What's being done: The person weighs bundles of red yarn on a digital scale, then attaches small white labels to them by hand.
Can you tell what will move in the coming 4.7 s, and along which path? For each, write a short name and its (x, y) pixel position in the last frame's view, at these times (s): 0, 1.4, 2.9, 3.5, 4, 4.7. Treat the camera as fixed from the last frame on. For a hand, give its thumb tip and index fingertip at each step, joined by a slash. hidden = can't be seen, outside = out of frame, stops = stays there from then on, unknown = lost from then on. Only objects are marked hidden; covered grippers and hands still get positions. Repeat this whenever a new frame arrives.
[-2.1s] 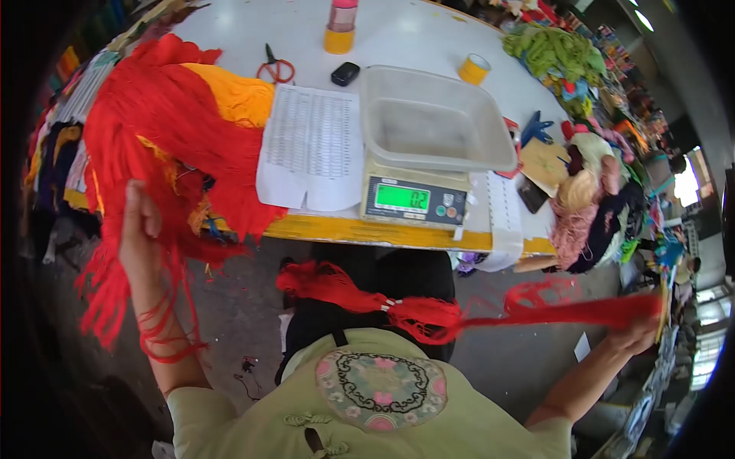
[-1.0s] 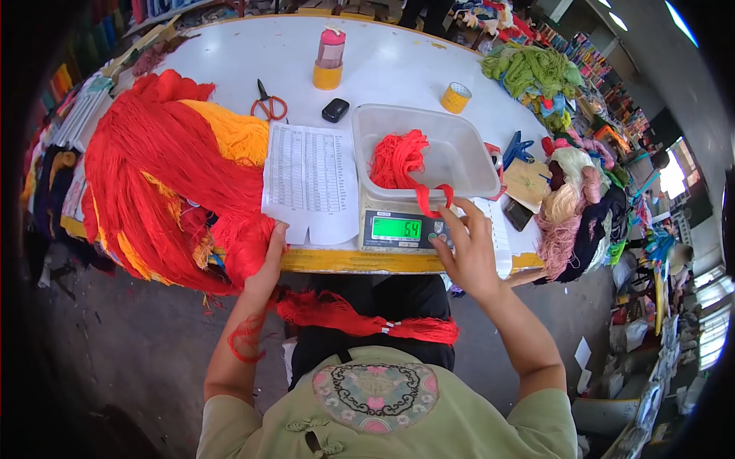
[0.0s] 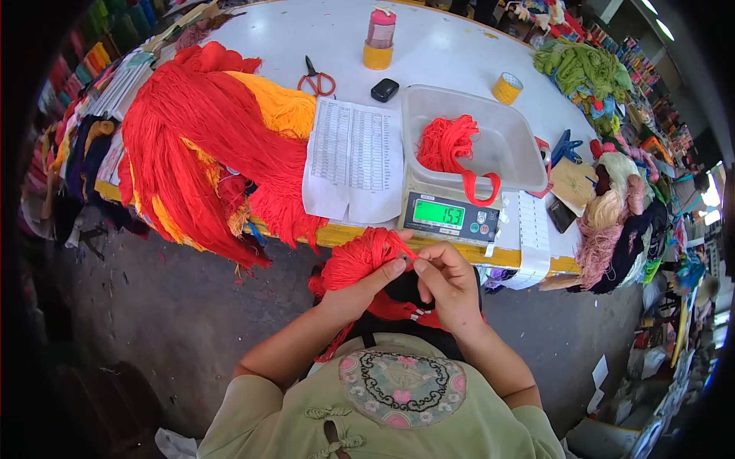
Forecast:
large red yarn hank: (362, 258) (274, 314) (432, 294) (414, 298) (421, 291) (407, 293)
small red yarn bundle: (449, 147) (447, 146) (460, 306) (457, 315) (463, 294) (451, 297)
small white label: hidden hidden hidden (523, 239) (454, 273) (441, 288)
left hand: (400, 261)/(405, 251) (282, 317)/(300, 312) (468, 313)/(474, 290) (451, 311)/(458, 289) (470, 301)/(473, 264) (457, 304)/(446, 304)
right hand: (416, 264)/(418, 261) (491, 208)/(494, 192) (494, 309)/(497, 306) (537, 249)/(540, 244) (472, 294)/(475, 291) (459, 305)/(465, 287)

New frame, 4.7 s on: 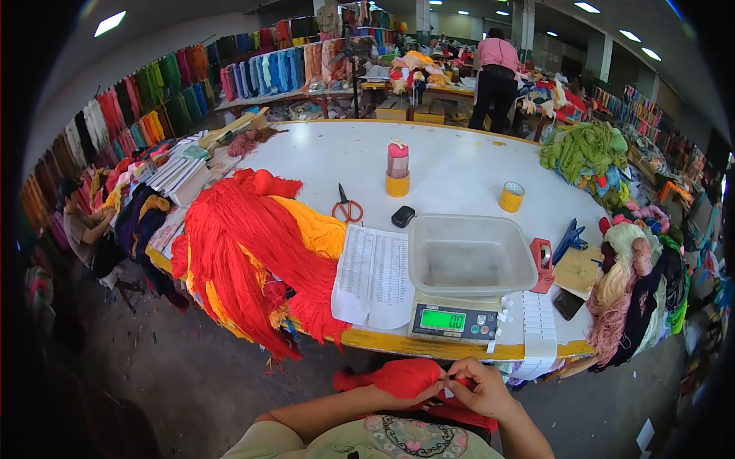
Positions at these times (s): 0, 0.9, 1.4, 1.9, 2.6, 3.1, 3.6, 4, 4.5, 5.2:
large red yarn hank: (405, 378) (371, 354) (271, 328) (362, 338) (373, 340) (380, 335) (344, 365) (193, 313) (251, 321) (316, 314)
small red yarn bundle: (448, 384) (438, 382) (426, 400) hidden hidden hidden hidden hidden hidden hidden
small red yarn bundle: hidden hidden hidden hidden hidden hidden (431, 376) (493, 399) (565, 376) (444, 247)
small white label: (446, 380) (435, 393) (430, 400) hidden hidden hidden hidden hidden hidden hidden
left hand: (446, 386)/(440, 387) (405, 364)/(407, 366) (293, 325)/(297, 322) (376, 363)/(401, 319) (406, 351)/(417, 344) (406, 345)/(412, 318) (347, 370)/(361, 371) (154, 271)/(155, 274) (280, 290)/(292, 287) (348, 304)/(354, 307)
right hand: (448, 387)/(453, 373) (484, 400)/(484, 394) (508, 410)/(513, 401) (395, 359)/(401, 350) (417, 348)/(422, 344) (420, 345)/(418, 345) (469, 377)/(467, 389) (589, 402)/(587, 411) (659, 357)/(646, 352) (504, 213)/(503, 209)

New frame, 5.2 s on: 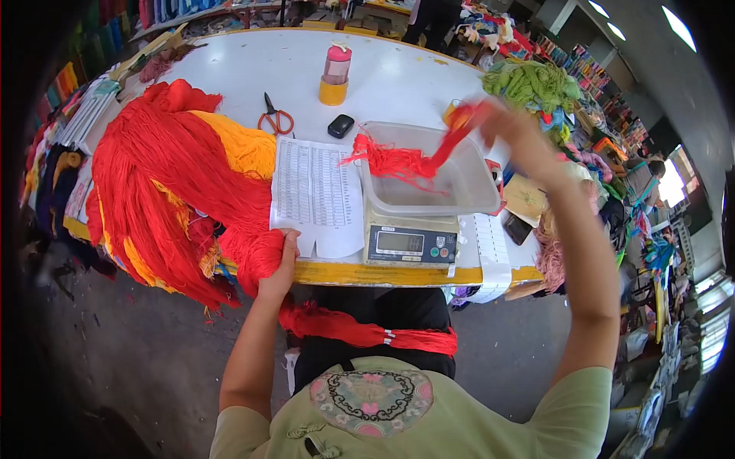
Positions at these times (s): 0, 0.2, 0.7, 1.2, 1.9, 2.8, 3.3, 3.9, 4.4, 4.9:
large red yarn hank: (255, 252) (258, 257) (250, 284) (290, 302) (384, 294) (308, 295) (409, 312) (401, 313) (397, 313) (415, 306)
small red yarn bundle: (413, 161) (404, 172) (415, 176) (458, 197) (456, 299) (502, 338) (458, 324) (464, 327) (459, 327) (462, 311)
small white label: hidden hidden hidden hidden hidden hidden hidden (503, 261) (503, 263) (488, 290)
left hand: (291, 235)/(297, 238) (292, 239)/(297, 240) (270, 268)/(280, 269) (324, 291)/(334, 287) (412, 279)/(435, 271) (295, 282)/(329, 239) (446, 326)/(453, 308) (436, 324)/(443, 310) (432, 321)/(437, 309) (448, 315)/(453, 284)
right hand: (492, 129)/(489, 124) (438, 224)/(442, 212) (460, 251)/(463, 227) (567, 238)/(566, 233) (419, 303)/(421, 299) (505, 328)/(509, 327) (459, 322)/(460, 326) (507, 267)/(509, 258) (506, 270)/(508, 260) (486, 298)/(493, 296)

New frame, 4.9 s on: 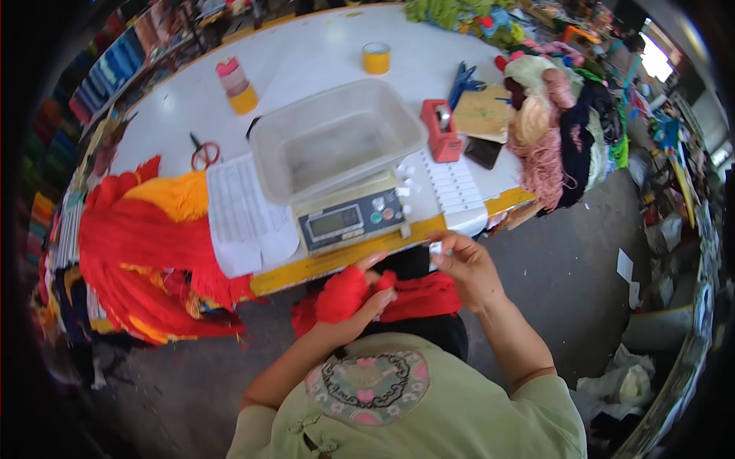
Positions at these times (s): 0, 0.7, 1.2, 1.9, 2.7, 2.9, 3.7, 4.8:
large red yarn hank: (342, 295) (317, 310) (312, 300) (187, 323) (233, 304) (247, 298) (143, 338) (212, 283)
small red yarn bundle: (396, 287) (377, 290) (374, 290) (333, 320) hidden hidden hidden hidden
small red yarn bundle: hidden hidden hidden hidden hidden hidden (306, 323) (362, 108)
small white label: (435, 248) (358, 294) (361, 286) (341, 320) hidden hidden hidden hidden
left hand: (386, 294)/(384, 256) (364, 297)/(361, 292) (355, 295)/(360, 299) (199, 320)/(218, 323) (256, 323)/(266, 261) (287, 301)/(280, 262) (107, 321)/(105, 318) (233, 257)/(241, 259)
right hand: (435, 258)/(443, 253) (367, 295)/(364, 272) (367, 294)/(367, 273) (476, 284)/(479, 289) (284, 307)/(286, 296) (292, 292)/(295, 284) (477, 275)/(481, 284) unknown

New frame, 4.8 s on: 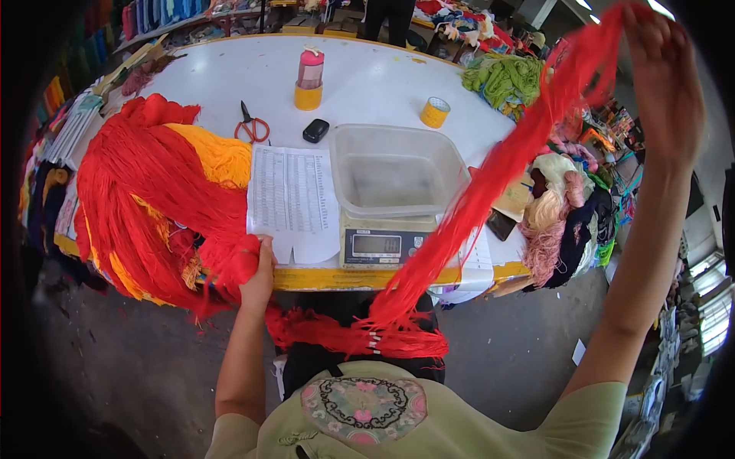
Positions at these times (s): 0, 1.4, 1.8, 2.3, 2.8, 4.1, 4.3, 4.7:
large red yarn hank: (233, 259) (299, 330) (321, 314) (383, 320) (363, 331) (362, 320) stops
small red yarn bundle: (500, 172) (400, 183) (571, 273) (435, 328) (428, 335) (420, 321) (423, 318) (422, 314)
small white label: hidden hidden hidden hidden (476, 259) (408, 317) (412, 328) (409, 308)
left hand: (268, 242)/(273, 247) (323, 352)/(335, 291) (307, 320)/(347, 291) (418, 332)/(424, 309) (400, 335)/(409, 318) (405, 318)/(405, 312) (404, 320)/(401, 328) (405, 314)/(404, 312)

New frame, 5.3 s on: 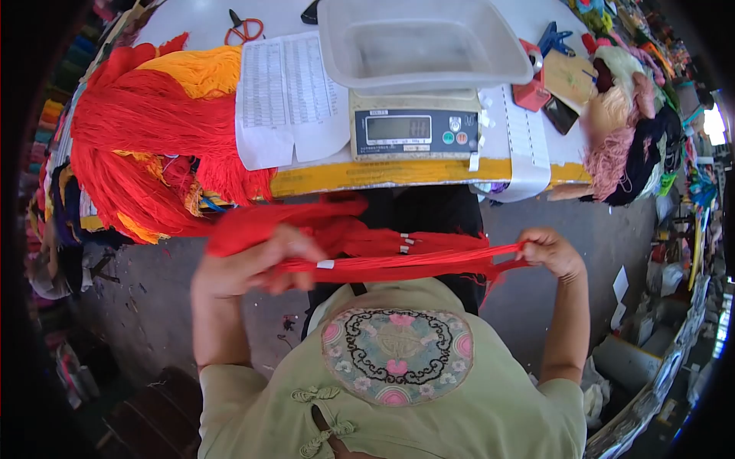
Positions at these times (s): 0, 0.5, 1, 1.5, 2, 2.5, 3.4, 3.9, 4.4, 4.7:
large red yarn hank: (247, 232) (236, 234) (300, 202) (320, 194) (138, 242) (132, 255) (232, 181) (220, 217) (177, 276) (165, 275)
small red yarn bundle: (385, 263) (379, 249) hidden hidden hidden hidden hidden hidden hidden hidden
small red yarn bundle: hidden hidden hidden hidden (415, 223) (530, 251) (385, 13) (396, 45) stops
small white label: (325, 264) (404, 253) hidden hidden hidden hidden hidden hidden hidden hidden
left hand: (286, 243)/(307, 252) (251, 252)/(296, 178) (357, 217)/(364, 189) (345, 225)/(357, 220) (101, 224)/(101, 219) (107, 224)/(108, 212) (270, 152)/(276, 156) (243, 189)/(247, 182) (219, 247)/(199, 199) (194, 242)/(200, 195)
right hand: (520, 250)/(514, 255) (441, 243)/(440, 224) (368, 214)/(373, 201) (385, 224)/(380, 228) (551, 240)/(547, 245) (611, 274)/(602, 280) outside (481, 191)/(487, 152) (492, 214)/(498, 184) (498, 212)/(507, 185)

